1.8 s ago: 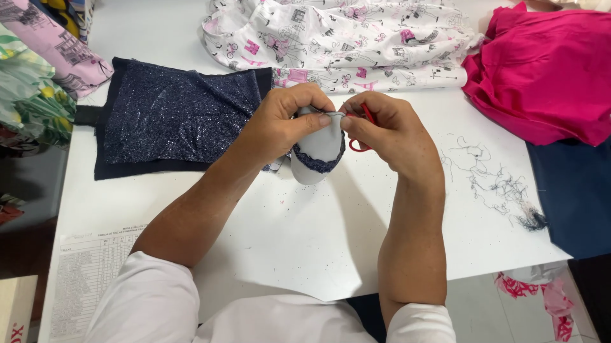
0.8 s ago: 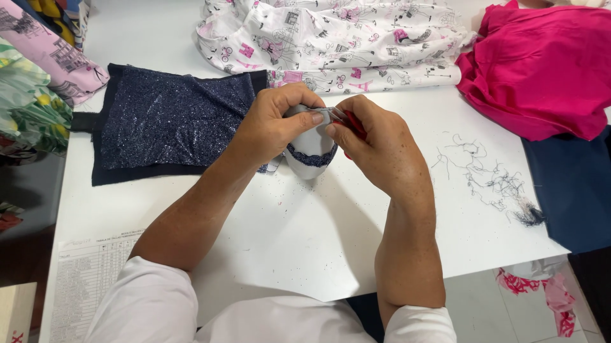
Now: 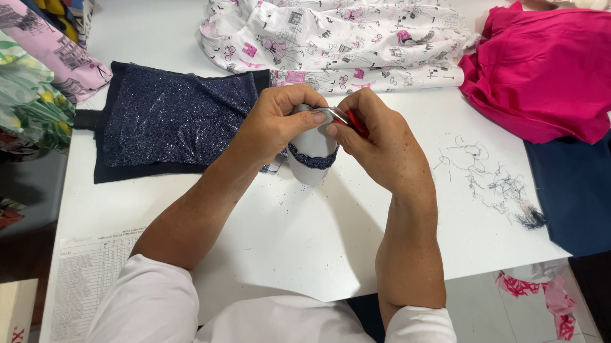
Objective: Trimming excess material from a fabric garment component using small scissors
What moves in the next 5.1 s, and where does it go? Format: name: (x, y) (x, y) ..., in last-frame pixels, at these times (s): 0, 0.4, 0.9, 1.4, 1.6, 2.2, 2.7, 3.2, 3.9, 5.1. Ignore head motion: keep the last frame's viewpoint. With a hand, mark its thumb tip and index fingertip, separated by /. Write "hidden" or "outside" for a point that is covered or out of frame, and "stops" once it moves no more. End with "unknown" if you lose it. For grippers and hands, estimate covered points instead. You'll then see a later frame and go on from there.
small red-handled scissors: (350, 121) (350, 120) (354, 121) (356, 121) (356, 121) (352, 123) (371, 116) (361, 114) (353, 122) (353, 122)
right hand: (335, 131)/(340, 118) (332, 130)/(335, 118) (335, 129)/(338, 118) (336, 128)/(338, 119) (335, 128)/(338, 117) (334, 120)/(336, 107) (351, 118)/(360, 87) (348, 122)/(353, 90) (341, 128)/(339, 116) (339, 128)/(336, 117)

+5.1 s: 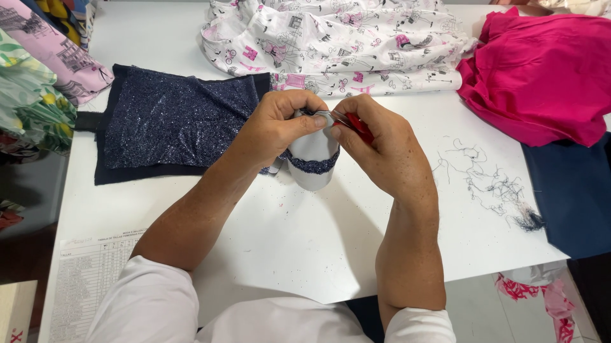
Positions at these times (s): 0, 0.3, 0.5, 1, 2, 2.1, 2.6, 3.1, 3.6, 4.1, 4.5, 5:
small red-handled scissors: (353, 124) (353, 124) (353, 123) (356, 123) (375, 121) (363, 122) (360, 118) (352, 124) stops
right hand: (339, 130)/(336, 119) (336, 130)/(334, 120) (333, 131)/(331, 119) (336, 129)/(335, 118) (359, 122)/(366, 84) (342, 130)/(348, 86) (348, 126)/(347, 90) (340, 131)/(341, 117) (341, 132)/(340, 117) (340, 130)/(338, 119) stops

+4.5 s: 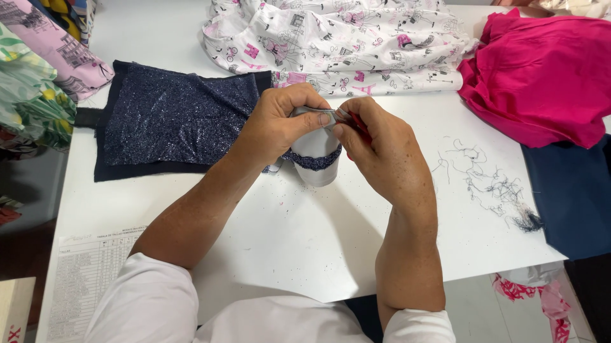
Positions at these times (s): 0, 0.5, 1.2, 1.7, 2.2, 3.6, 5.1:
small red-handled scissors: (353, 123) (352, 123) (352, 122) (349, 123) (343, 120) (526, 166) (363, 117)
right hand: (340, 130)/(339, 119) (340, 128)/(340, 115) (337, 129)/(339, 116) (335, 130)/(340, 113) (339, 128)/(337, 86) (511, 157)/(521, 166) (345, 115)/(345, 96)

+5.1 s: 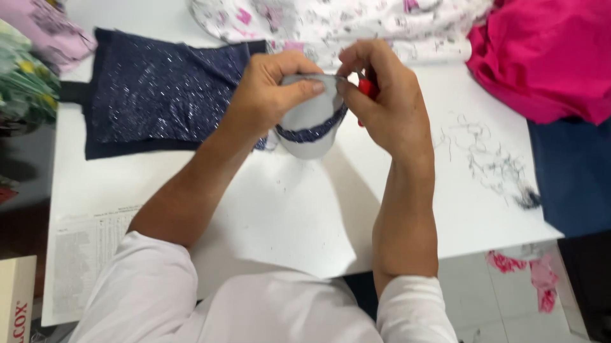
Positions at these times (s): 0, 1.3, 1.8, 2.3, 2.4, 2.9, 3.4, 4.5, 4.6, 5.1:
small red-handled scissors: (365, 90) (341, 92) stops
right hand: (345, 88)/(345, 66) (330, 101)/(339, 92) (330, 99)/(342, 96) (326, 98)/(339, 91) (325, 98)/(340, 90) (324, 93)/(335, 91) (326, 96)/(339, 88) stops

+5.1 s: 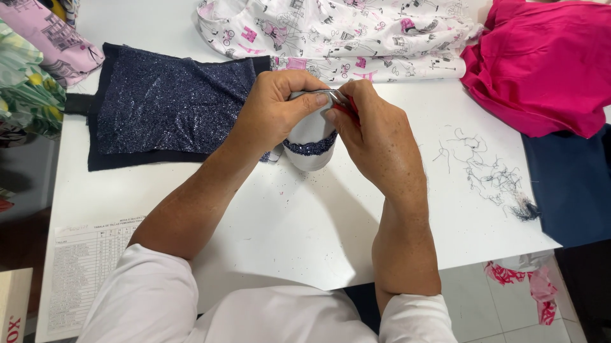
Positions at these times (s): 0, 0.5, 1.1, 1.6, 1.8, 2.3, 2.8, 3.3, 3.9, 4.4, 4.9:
small red-handled scissors: (347, 107) (346, 106) (343, 106) (361, 111) (355, 114) (352, 109) (351, 109) (354, 109) (356, 107) (362, 120) (371, 109)
right hand: (336, 112)/(347, 106) (334, 110)/(348, 109) (333, 110)/(345, 107) (346, 109)/(354, 107) (344, 116)/(357, 116) (341, 116)/(350, 112) (341, 116)/(351, 114) (343, 115)/(353, 111) (344, 114)/(356, 105) (351, 95)/(357, 84) (351, 115)/(368, 87)

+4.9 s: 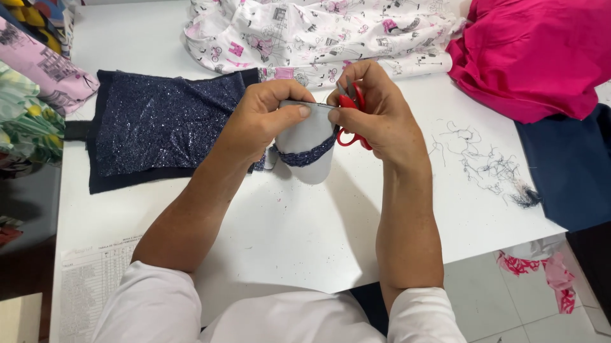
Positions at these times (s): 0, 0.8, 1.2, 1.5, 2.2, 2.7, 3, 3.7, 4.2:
small red-handled scissors: (351, 109) (334, 113) (334, 111) (334, 111) (335, 112) (334, 111) (334, 109) (364, 120) (345, 104)
left hand: (308, 110)/(313, 110) (310, 99)/(313, 94) (314, 103)/(315, 99) (313, 104)/(315, 99) (315, 103)/(318, 100) (314, 104)/(316, 99) (316, 105)/(318, 105) stops
right hand: (333, 116)/(346, 88) (326, 119)/(332, 112) (325, 120)/(332, 114) (322, 120)/(329, 113) (326, 117)/(334, 114) (322, 113)/(333, 108) (322, 108)/(328, 101) (356, 107)/(354, 90) (335, 117)/(334, 84)

